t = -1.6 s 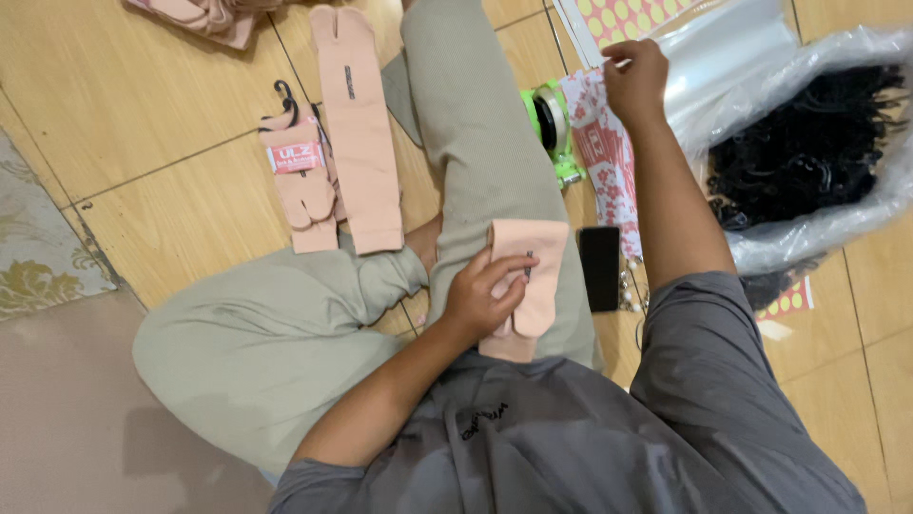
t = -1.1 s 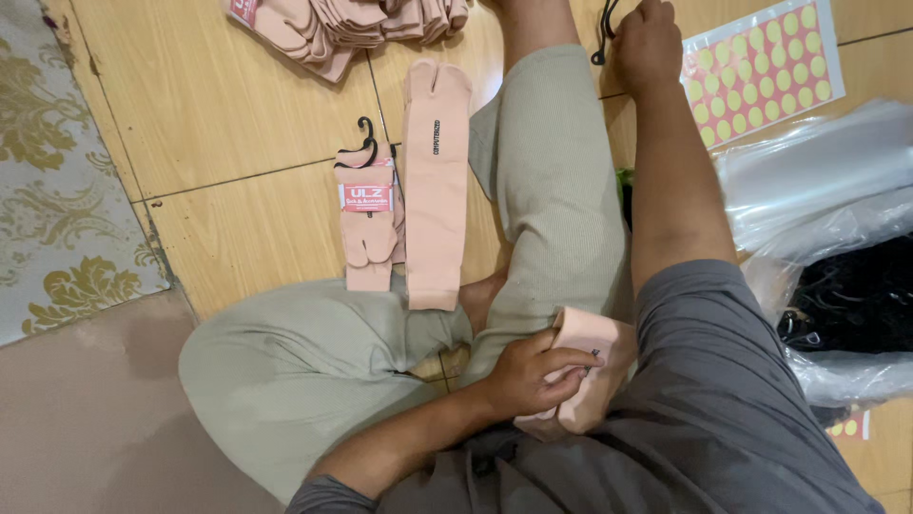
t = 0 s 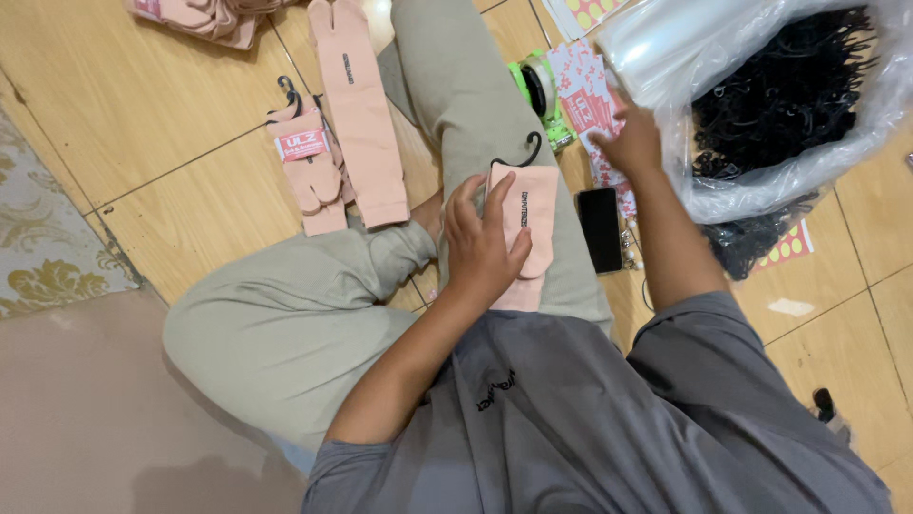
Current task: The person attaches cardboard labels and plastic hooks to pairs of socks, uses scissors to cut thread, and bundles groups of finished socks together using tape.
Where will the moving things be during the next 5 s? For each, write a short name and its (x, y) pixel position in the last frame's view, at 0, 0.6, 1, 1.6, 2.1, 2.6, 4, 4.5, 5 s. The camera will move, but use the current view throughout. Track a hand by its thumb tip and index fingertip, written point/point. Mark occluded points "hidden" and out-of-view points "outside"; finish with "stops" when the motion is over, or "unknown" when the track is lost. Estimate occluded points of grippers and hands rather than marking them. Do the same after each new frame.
peach split-toe sock pair: (525, 234) (524, 229) (524, 229) (524, 229) (542, 201) (513, 156) (507, 162) (325, 182) (317, 178)
black plastic hook: (525, 151) (525, 151) (525, 151) (525, 151) (537, 190) (547, 230) (545, 235) (304, 107) (298, 97)
pink and white ULZ label: hidden hidden (590, 123) (515, 185) (545, 195) (559, 175) (528, 194) (313, 157) (308, 157)
left hand: (525, 232)/(516, 179) (460, 203)/(439, 157) (456, 215)/(444, 175) (481, 225)/(448, 201) (516, 185)/(512, 168) (509, 218)/(517, 215) (490, 207)/(505, 177) (290, 160)/(270, 155) (365, 174)/(376, 159)
right hand: (592, 132)/(612, 117) (600, 142)/(607, 140) (588, 144)/(604, 140) (577, 175)/(573, 153) (570, 184)/(583, 168) (573, 185)/(568, 174) (567, 160)/(580, 138) (353, 11)/outside (363, 71)/(323, 31)

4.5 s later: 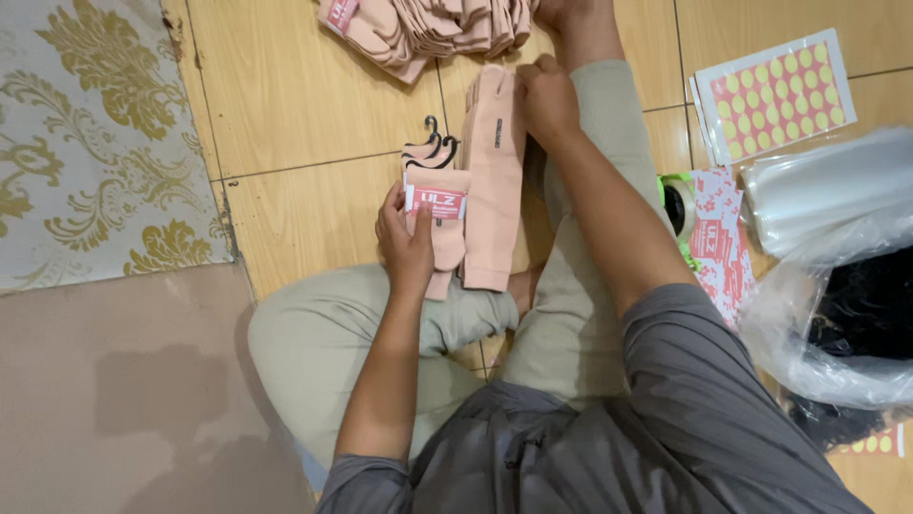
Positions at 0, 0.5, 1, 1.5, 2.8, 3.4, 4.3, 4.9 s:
peach split-toe sock pair: (494, 178) (503, 198) (690, 325) (645, 340) (651, 347) (649, 349) (666, 362) (671, 364)
black plastic hook: (447, 154) (435, 137) stops
black plastic hook: hidden hidden hidden hidden hidden hidden (858, 257) (665, 272)
left hand: (425, 210)/(405, 195) (491, 246)/(509, 238) (659, 306)/(674, 319) (662, 305)/(666, 292) (660, 310)/(666, 297) (658, 312)/(664, 297) (672, 345)/(643, 298) (667, 350)/(679, 325)
right hand: (524, 80)/(520, 64) (536, 163)/(518, 122) (760, 300)/(758, 291) (834, 287)/(860, 289) (886, 301)/(908, 312) (867, 326)/(868, 312) (853, 267)/(881, 261) (703, 276)/(678, 277)

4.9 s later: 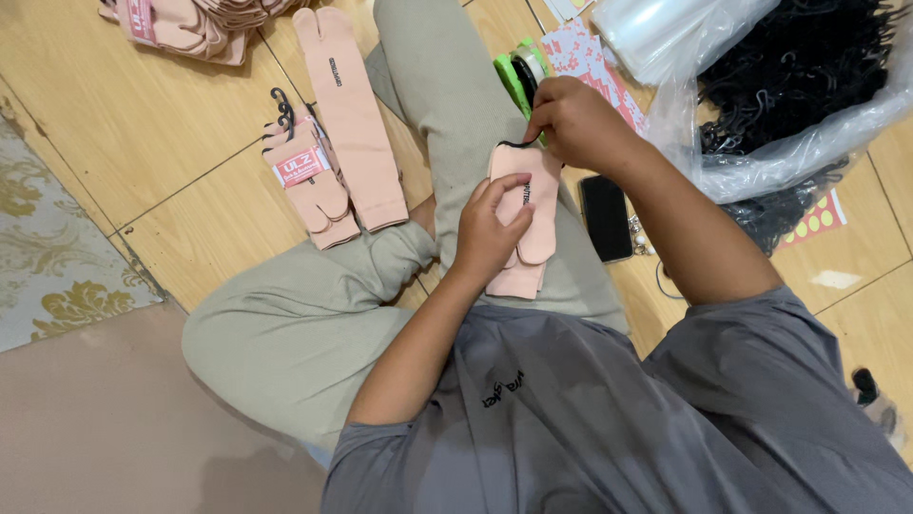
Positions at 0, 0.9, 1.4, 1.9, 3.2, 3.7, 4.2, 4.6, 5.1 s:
peach split-toe sock pair: (526, 217) (515, 219) (520, 223) (497, 160) (491, 159) (437, 154) (299, 179) (309, 188) (309, 188)
peach split-toe sock pair: (349, 119) (349, 119) (349, 119) (349, 119) (349, 119) (349, 119) (345, 117) (507, 160) (514, 230)
black plastic hook: (522, 143) (519, 139) (527, 137) (541, 233) (543, 231) (447, 147) (268, 105) (281, 107) (281, 107)
pink and white ULZ label: hidden (577, 86) (521, 196) (543, 169) (518, 189) (416, 150) (290, 162) (298, 168) (298, 168)
left hand: (527, 208)/(527, 180) (479, 233)/(467, 205) (502, 183)/(486, 161) (500, 215)/(501, 215) (502, 197)/(507, 178) (397, 180)/(396, 157) (285, 170)/(259, 151) (497, 282)/(518, 265) (517, 192)/(518, 179)
right hand: (543, 129)/(521, 139) (579, 111)/(592, 99) (545, 190)/(544, 166) (555, 178)/(553, 169) (547, 161)/(536, 147) (437, 58)/(436, 45) (328, 48)/(321, 31) (508, 23)/(512, 15) (675, 95)/(671, 87)

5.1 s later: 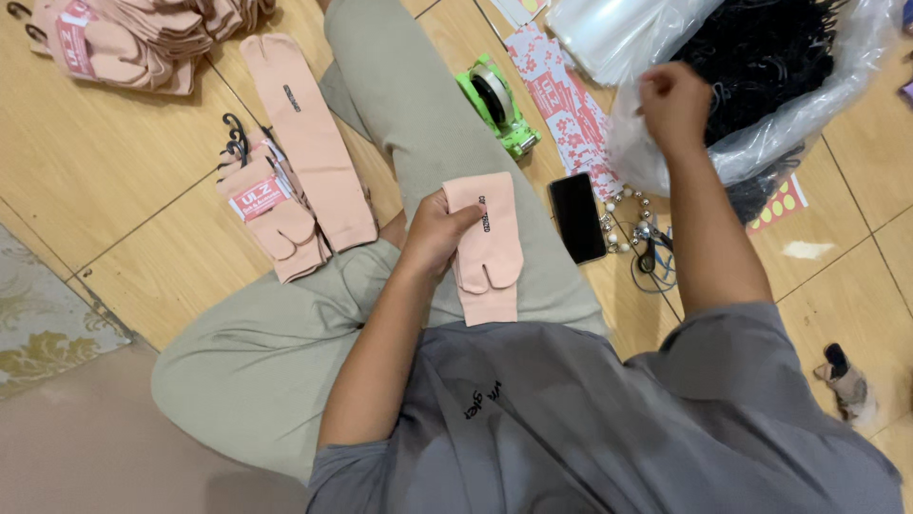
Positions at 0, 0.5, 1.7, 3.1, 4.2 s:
black plastic hook: hidden hidden (568, 144) (471, 169) (483, 166)
pink and white ULZ label: hidden hidden hidden (553, 96) (478, 224)
left hand: (483, 211)/(483, 197) (484, 207)/(487, 193) (486, 217)/(470, 208) (493, 249)/(474, 200) (454, 219)/(440, 193)
right hand: (633, 101)/(629, 93) (724, 77)/(729, 67) (572, 146)/(567, 125) (558, 134)/(578, 123) (514, 210)/(511, 189)

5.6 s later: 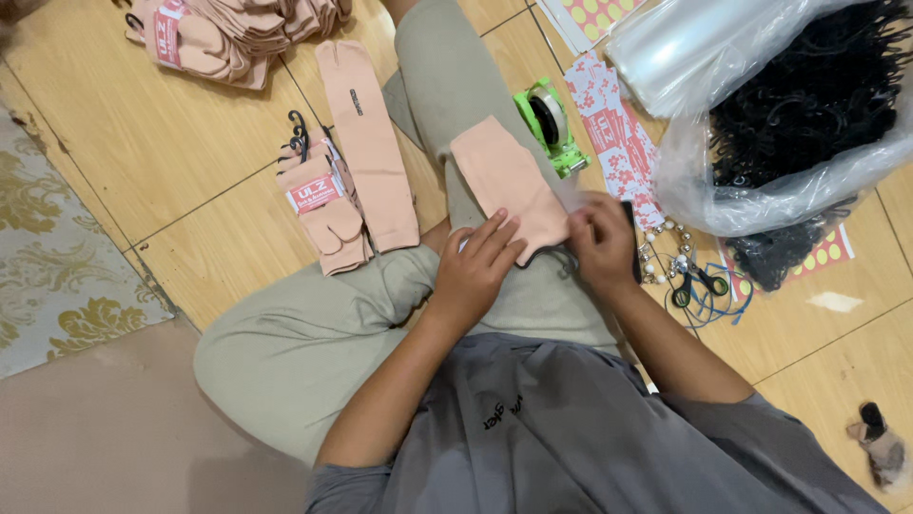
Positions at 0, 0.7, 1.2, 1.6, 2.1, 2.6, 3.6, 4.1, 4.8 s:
peach split-toe sock pair: (509, 188) (508, 188) (507, 190) (495, 204) (320, 215) stops
peach split-toe sock pair: (369, 146) (369, 146) (369, 146) (369, 146) (367, 146) (423, 134) (532, 247) (538, 248) (540, 254)
black plastic hook: (549, 251) (551, 256) (554, 257) (534, 270) (273, 136) (282, 154) stops
pink and white ULZ label: (568, 197) (534, 217) (536, 218) (513, 229) (301, 196) stops
left hand: (512, 249)/(519, 244) (512, 225)/(516, 212) (514, 224)/(516, 211) (481, 234)/(473, 217) (322, 235)/(305, 207) (414, 251)/(424, 247) (525, 217)/(528, 202) (537, 231)/(519, 207) (539, 245)/(545, 219)
right hand: (576, 213)/(572, 203) (579, 160)/(587, 151) (580, 181)/(576, 174) (525, 206)/(515, 174) (343, 55)/(329, 45) (428, 20)/(410, 3) (742, 137)/(747, 134) (825, 100)/(822, 90) (709, 144)/(711, 140)

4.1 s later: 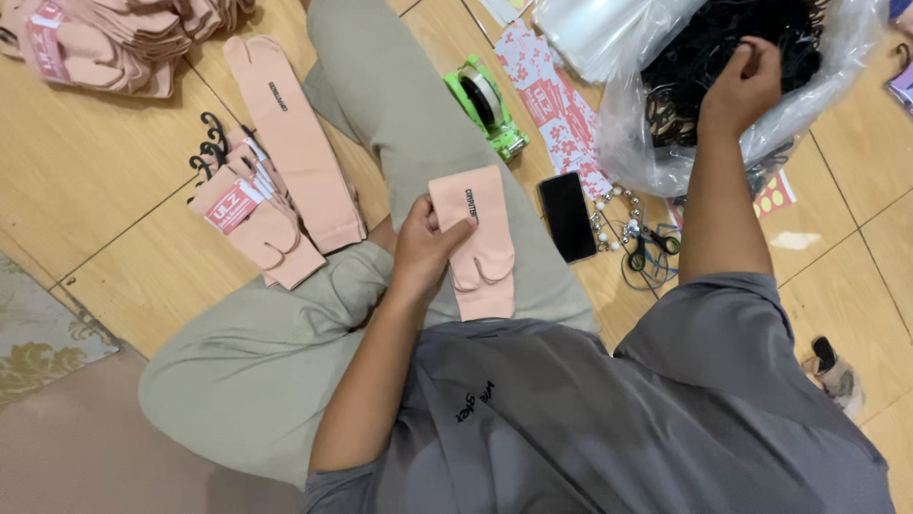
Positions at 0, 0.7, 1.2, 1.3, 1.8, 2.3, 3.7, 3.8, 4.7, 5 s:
peach split-toe sock pair: (476, 241) (477, 248) (480, 256) (479, 254) (475, 263) (472, 268) (469, 258) (469, 258) (457, 190) (449, 197)
black plastic hook: hidden hidden (633, 50) (505, 92) (429, 154) (431, 200) (462, 163) (462, 163) (507, 258) (503, 266)
pink and white ULZ label: hidden hidden hidden hidden hidden hidden (532, 104) (474, 178) (516, 190) (478, 230)
left hand: (473, 224)/(455, 201) (477, 238)/(478, 211) (478, 246)/(474, 201) (479, 247)/(477, 204) (476, 252)/(483, 230) (479, 250)/(478, 229) (424, 232)/(390, 192) (421, 261)/(373, 230) (459, 248)/(464, 250) (443, 244)/(453, 240)
right hand: (747, 59)/(743, 48) (649, 112)/(650, 108) (641, 54)/(656, 33) (531, 90)/(544, 47) (446, 158)/(429, 150) (445, 187)/(435, 187) (537, 130)/(546, 117) (527, 168)/(526, 147) (527, 195)/(521, 184) (481, 239)/(477, 226)

